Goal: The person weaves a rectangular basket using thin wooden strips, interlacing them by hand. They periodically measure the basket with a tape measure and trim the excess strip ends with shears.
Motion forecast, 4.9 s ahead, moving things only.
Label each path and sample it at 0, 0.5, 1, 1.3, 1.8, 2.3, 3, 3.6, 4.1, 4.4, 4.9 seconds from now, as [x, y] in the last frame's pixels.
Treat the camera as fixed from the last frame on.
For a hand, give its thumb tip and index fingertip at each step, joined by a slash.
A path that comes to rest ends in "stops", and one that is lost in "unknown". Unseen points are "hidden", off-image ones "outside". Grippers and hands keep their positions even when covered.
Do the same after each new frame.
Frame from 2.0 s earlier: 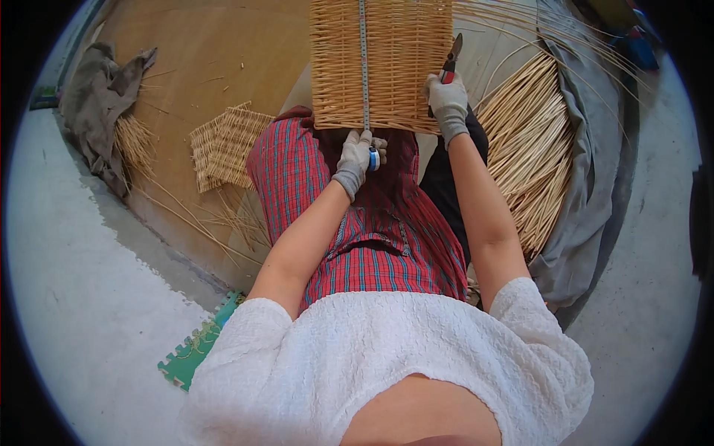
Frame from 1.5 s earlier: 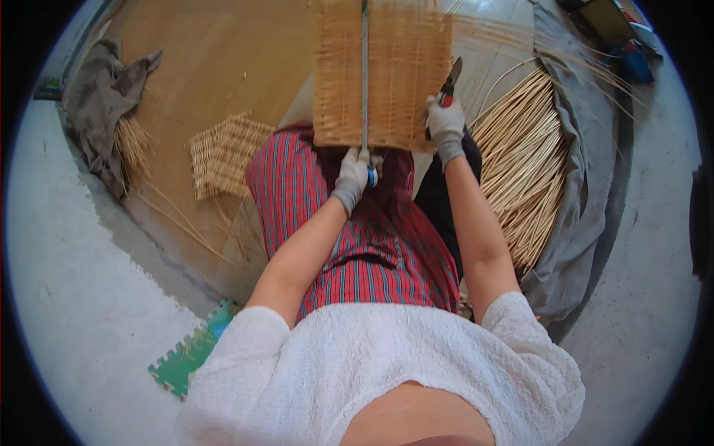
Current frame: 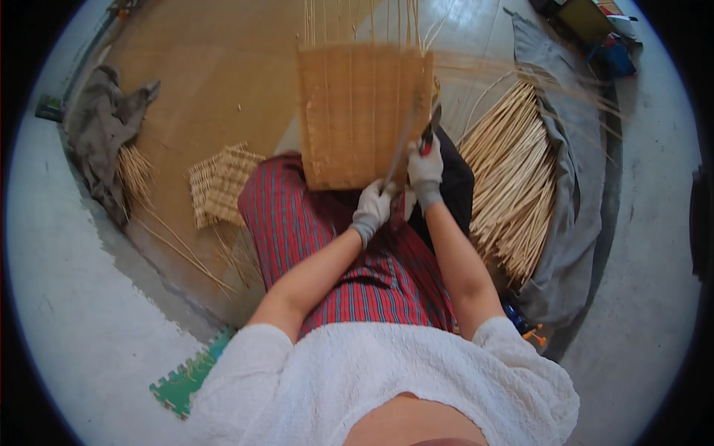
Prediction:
rectangular wicker basket: [364, 116] [366, 144] [364, 147] [366, 147] [366, 149] [366, 147] [359, 150] [366, 148] stops
red-handled pruning shears: [430, 134] [391, 195] [388, 172] [392, 167] [406, 139] [362, 106] [321, 111] [448, 110] [456, 131] [450, 111] [469, 115]
left hand: [394, 186]/[394, 189] [370, 190]/[369, 183] [359, 129]/[362, 117] [360, 128]/[359, 116] [333, 123]/[325, 114] [342, 121]/[334, 120] [307, 125]/[302, 122] [363, 117]/[363, 107] [387, 126]/[389, 115] [389, 125]/[383, 120] [390, 119]/[389, 111]
right hand: [410, 144]/[425, 131] [375, 212]/[382, 202] [373, 180]/[380, 185] [377, 174]/[382, 181] [423, 160]/[435, 124] [416, 84]/[399, 69] [373, 80]/[355, 69] [481, 88]/[465, 74] [487, 119]/[481, 107] [487, 92]/[472, 77] [505, 98]/[495, 86]

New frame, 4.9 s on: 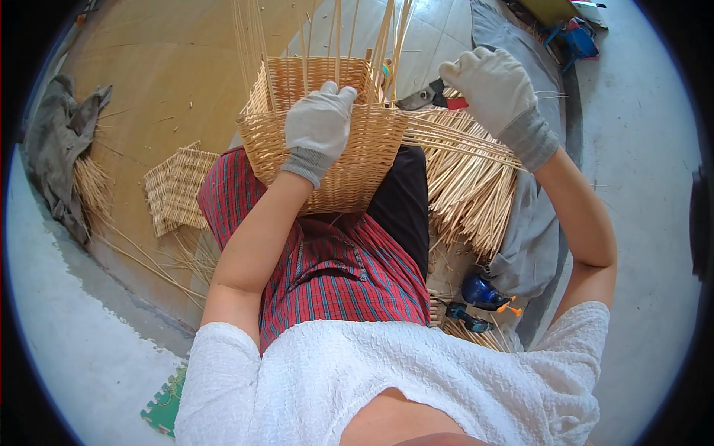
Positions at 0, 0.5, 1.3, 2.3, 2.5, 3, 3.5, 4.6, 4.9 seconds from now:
rectangular wicker basket: [324, 136] [322, 133] [323, 132] [321, 133] [318, 132] [320, 122] stops
white and blue tape measure: hidden hidden hidden hidden hidden hidden [349, 139] [447, 66] [455, 59]
red-handled pruning shears: [433, 96] [421, 85] [373, 99] [392, 90] [426, 96] [456, 159] [468, 192] stops
left hand: [347, 104]/[345, 97] [363, 118]/[371, 100] [331, 147]/[342, 136] [350, 137]/[348, 100] [342, 130]/[349, 96] [351, 103]/[358, 80] [359, 129]/[350, 126] [234, 62]/[232, 73] [224, 61]/[223, 64]
right hand: [466, 79]/[456, 67] [454, 71]/[441, 56] [401, 83]/[387, 67] [424, 75]/[411, 64] [450, 94]/[445, 76] [443, 181]/[466, 169] [356, 137]/[363, 107] [422, 67]/[433, 66] [435, 54]/[444, 50]

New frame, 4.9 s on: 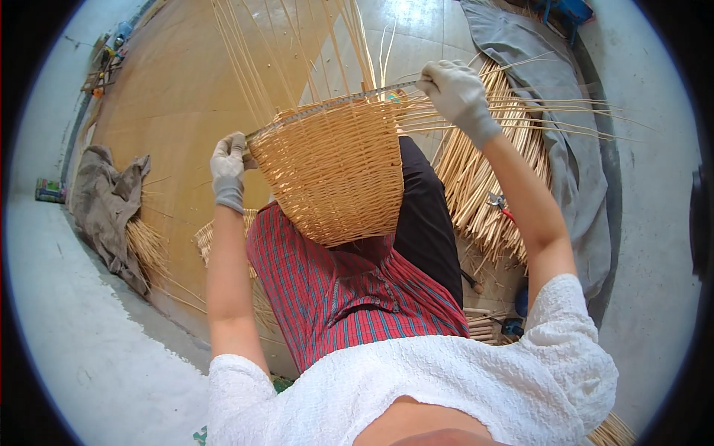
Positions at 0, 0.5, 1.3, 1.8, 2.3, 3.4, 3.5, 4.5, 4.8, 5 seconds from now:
rectangular wicker basket: [332, 169] [312, 172] [287, 165] [335, 156] [332, 156] [345, 189] [346, 188] [335, 192] [332, 184] [329, 183]
white and blue tape measure: [433, 83] [376, 162] [354, 163] hidden hidden [420, 277] stops
left hand: [238, 134]/[238, 136] [359, 225]/[330, 194] [262, 200]/[233, 185] [329, 222]/[313, 187] [329, 234]/[325, 204] [271, 223]/[263, 214] [268, 224]/[262, 216] [268, 248]/[268, 226] [278, 223]/[263, 177] [246, 177]/[246, 159]
right hand: [420, 80]/[428, 72] [368, 157]/[366, 150] [332, 144]/[336, 134] [380, 142]/[386, 122] [389, 149]/[401, 133] [302, 222]/[291, 199] [294, 209]/[280, 186] [277, 292]/[257, 271] [276, 310]/[269, 291] [266, 298]/[273, 278]

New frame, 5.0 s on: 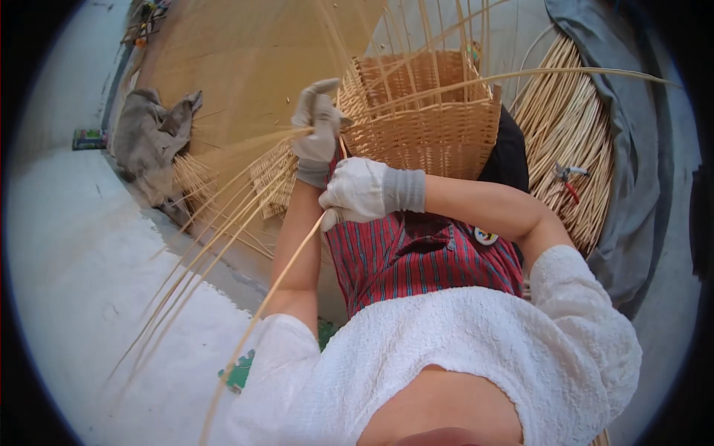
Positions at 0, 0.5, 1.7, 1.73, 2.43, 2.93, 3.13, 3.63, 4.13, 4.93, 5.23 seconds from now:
rectangular wicker basket: [419, 116] [420, 112] [422, 120] [421, 119] [408, 129] [429, 118] [419, 117] [417, 117] [419, 115] [409, 120] [409, 114]
pointed metal awl: hidden hidden [537, 247] [537, 247] [481, 199] [409, 149] [389, 137] [381, 127] [372, 127] [492, 175] hidden
left hand: [330, 98]/[330, 80] [276, 103]/[299, 95] [356, 134]/[328, 123] [353, 134]/[326, 124] [349, 138]/[330, 128] [352, 141]/[346, 129] [365, 140]/[351, 126] [379, 127]/[367, 122] [376, 132]/[361, 132] [365, 131]/[348, 123] [358, 145]/[348, 144]
right hand: [334, 228]/[344, 208] [403, 98]/[403, 127] [555, 219]/[555, 213] [554, 227]/[554, 223] [504, 260]/[509, 251] [434, 169]/[414, 144] [397, 149]/[382, 136] [392, 138]/[385, 127] [380, 139]/[372, 130] [496, 181]/[482, 153] [363, 196]/[339, 181]

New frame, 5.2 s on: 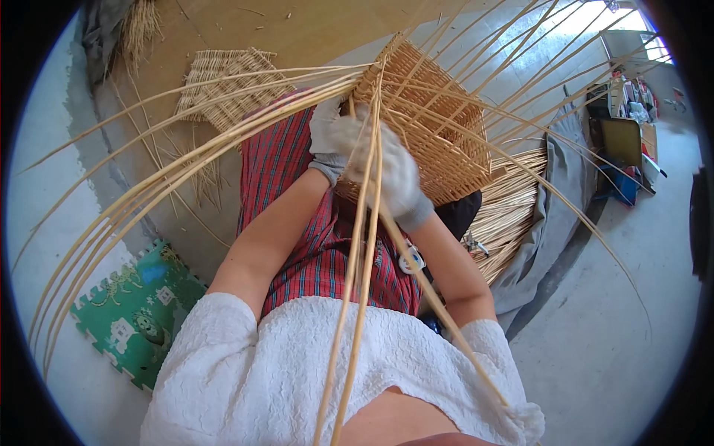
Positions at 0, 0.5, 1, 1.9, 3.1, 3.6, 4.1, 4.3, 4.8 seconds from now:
rectangular wicker basket: [415, 125] [423, 131] [425, 130] [417, 143] stops
left hand: [346, 112]/[337, 103] [367, 115]/[356, 85] [383, 110]/[394, 71] [379, 89]/[379, 56] [431, 122]/[422, 126] [443, 143]/[447, 126] [464, 148]/[449, 150] [456, 151]/[452, 145] [406, 113]/[385, 99]
right hand: [342, 174]/[336, 145] [447, 151]/[437, 143] [472, 128]/[476, 111] [438, 38]/[445, 22] [488, 95]/[500, 80] [498, 176]/[497, 168] [519, 173]/[536, 170] [463, 187]/[462, 177] [452, 162]/[444, 156]

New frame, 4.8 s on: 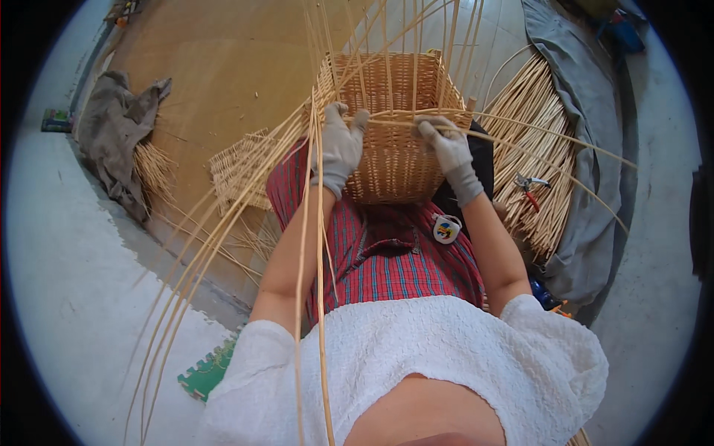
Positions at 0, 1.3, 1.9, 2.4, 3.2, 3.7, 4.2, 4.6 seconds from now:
rectangular wicker basket: [390, 127] [388, 128] [395, 129] [390, 126] [376, 127] [386, 125] [384, 123] [384, 118]
left hand: [360, 114]/[342, 114] [401, 99]/[401, 106] [403, 83]/[390, 68] [451, 105]/[441, 101] [310, 158]/[306, 150] [318, 163]/[311, 152] [300, 135]/[298, 112] [324, 157]/[301, 143]
right hand: [423, 122]/[416, 122] [420, 63]/[420, 33] [476, 115]/[474, 109] [481, 91]/[492, 67] [344, 132]/[341, 123] [342, 118]/[346, 114] [335, 244]/[340, 229] [424, 98]/[412, 104]

